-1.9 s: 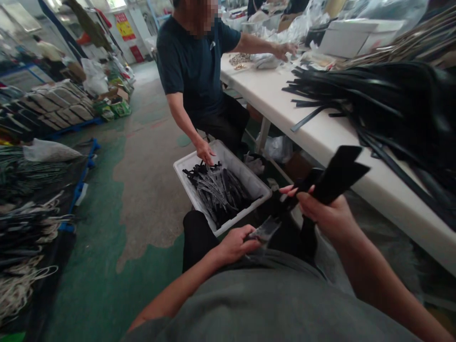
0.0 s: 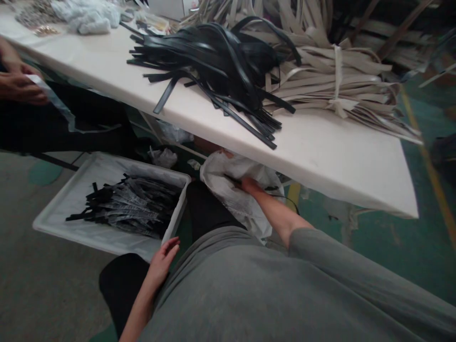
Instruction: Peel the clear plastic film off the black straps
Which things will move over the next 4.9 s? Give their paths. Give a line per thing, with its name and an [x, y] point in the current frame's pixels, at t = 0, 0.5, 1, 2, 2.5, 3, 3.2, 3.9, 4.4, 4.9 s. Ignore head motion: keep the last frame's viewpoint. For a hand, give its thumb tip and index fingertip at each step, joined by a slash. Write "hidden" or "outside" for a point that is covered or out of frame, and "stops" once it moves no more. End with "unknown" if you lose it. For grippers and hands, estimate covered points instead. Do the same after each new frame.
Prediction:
bunch of black straps: [239, 183] [249, 176] [105, 190] [117, 234] [116, 195] [132, 218] [144, 238] [145, 252] [144, 250] [145, 242]
clear plastic sleeve: hidden [237, 181] [94, 266] [124, 262] [124, 242] [111, 248] [107, 266] [99, 262] [105, 262] [104, 260]
right hand: [238, 186]/[243, 187] [230, 174]/[230, 180] [63, 227]/[97, 229] [113, 252]/[135, 246] [115, 218]/[124, 215] [126, 230]/[138, 233] [142, 251]/[159, 256] [150, 266]/[166, 264] [146, 267]/[165, 262] [145, 260]/[162, 258]

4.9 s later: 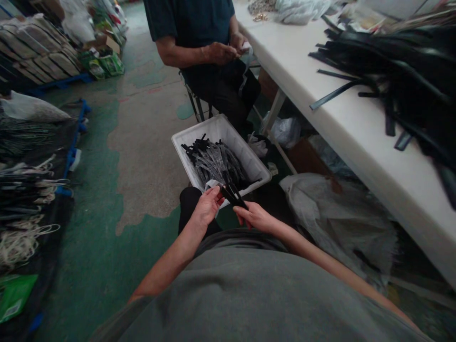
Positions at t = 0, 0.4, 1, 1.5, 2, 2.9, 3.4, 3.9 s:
bunch of black straps: [237, 198] [255, 200] [255, 200] [248, 194] [247, 191] [251, 199] [254, 191] [261, 205]
clear plastic sleeve: [212, 186] [210, 187] [206, 181] [217, 185] [227, 184] [223, 181] [232, 186] [233, 192]
left hand: [220, 186]/[219, 188] [217, 188]/[214, 191] [221, 191]/[219, 194] [230, 193]/[230, 194] [235, 190]/[232, 188] [234, 188]/[229, 187] [234, 188]/[231, 187] [222, 176]/[230, 175]
right hand: [232, 209]/[239, 218] [246, 210]/[248, 213] [247, 208]/[241, 200] [237, 197]/[231, 188] [244, 198]/[238, 184] [248, 200]/[241, 186] [247, 193]/[241, 185] [248, 211]/[245, 211]

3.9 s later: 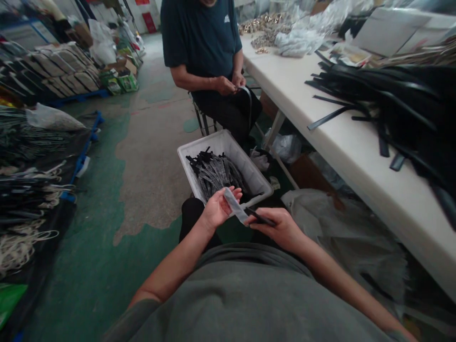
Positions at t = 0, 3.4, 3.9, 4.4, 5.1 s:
bunch of black straps: [262, 219] hidden hidden [288, 217] [270, 222]

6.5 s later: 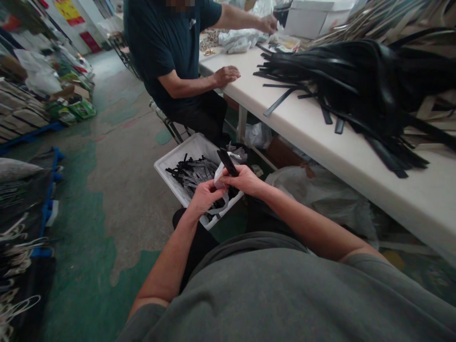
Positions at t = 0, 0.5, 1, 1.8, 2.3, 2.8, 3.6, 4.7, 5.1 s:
bunch of black straps: [228, 164] [234, 153] [233, 148] [234, 198] [231, 216] [229, 213] [230, 213] [244, 206] [245, 205]
clear plastic sleeve: [221, 185] [222, 199] [224, 194] [212, 208] [205, 204] [201, 199] [204, 203] [203, 202] [197, 203]
left hand: [227, 191]/[226, 187] [228, 205]/[227, 201] [229, 232]/[231, 231] [213, 208]/[214, 209] [210, 201]/[209, 206] [216, 202]/[213, 205] [213, 202]/[212, 204] [210, 203]/[207, 206] [212, 202]/[208, 205]
right hand: [220, 180]/[221, 178] [220, 165]/[224, 166] [217, 158]/[223, 160] [235, 200]/[233, 215] [233, 225]/[246, 242] [229, 223]/[240, 237] [229, 225]/[241, 242] [236, 216]/[242, 223] [243, 211]/[251, 218]

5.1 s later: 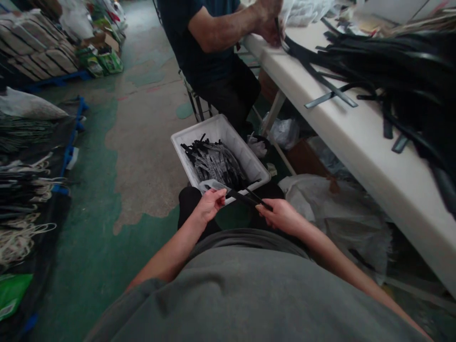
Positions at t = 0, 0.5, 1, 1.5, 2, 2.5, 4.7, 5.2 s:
bunch of black straps: [261, 201] [263, 199] [254, 194] [260, 197] [272, 186] [245, 198] [336, 185] [324, 224]
clear plastic sleeve: [211, 185] [211, 180] [226, 186] [217, 181] [224, 184] [232, 187] [251, 220] hidden
black strap: [241, 198] [242, 193] [242, 194] [239, 193] [241, 193] [238, 188] [273, 189] hidden
left hand: [227, 189]/[221, 191] [233, 188]/[228, 189] [240, 193]/[235, 193] [229, 185]/[224, 187] [233, 188]/[226, 192] [239, 192]/[238, 192] [244, 211]/[243, 213] [210, 152]/[204, 146]
right hand: [257, 206]/[263, 216] [251, 202]/[257, 211] [249, 198]/[254, 208] [252, 201]/[257, 211] [261, 192]/[254, 188] [249, 197]/[237, 193] [312, 181]/[304, 176] [310, 218]/[298, 218]

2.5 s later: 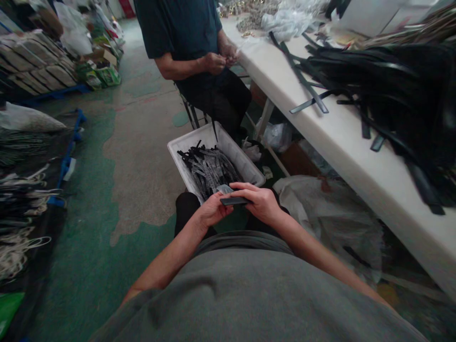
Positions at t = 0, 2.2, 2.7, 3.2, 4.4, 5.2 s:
bunch of black straps: [237, 200] [318, 183] [313, 222] [322, 246] [234, 233] [261, 150]
clear plastic sleeve: [224, 190] [245, 222] hidden hidden hidden hidden
black strap: [229, 191] [263, 190] hidden hidden hidden hidden
clear plastic sleeve: hidden hidden hidden hidden [246, 221] [239, 187]
left hand: [231, 195]/[230, 194] [237, 213]/[237, 216] [204, 157]/[198, 153] [228, 208]/[225, 203] [255, 183]/[255, 189] [241, 199]/[242, 202]
right hand: [240, 199]/[229, 196] [296, 181]/[290, 176] [299, 217]/[289, 217] [309, 224]/[313, 228] [247, 232]/[232, 223] [248, 156]/[245, 160]

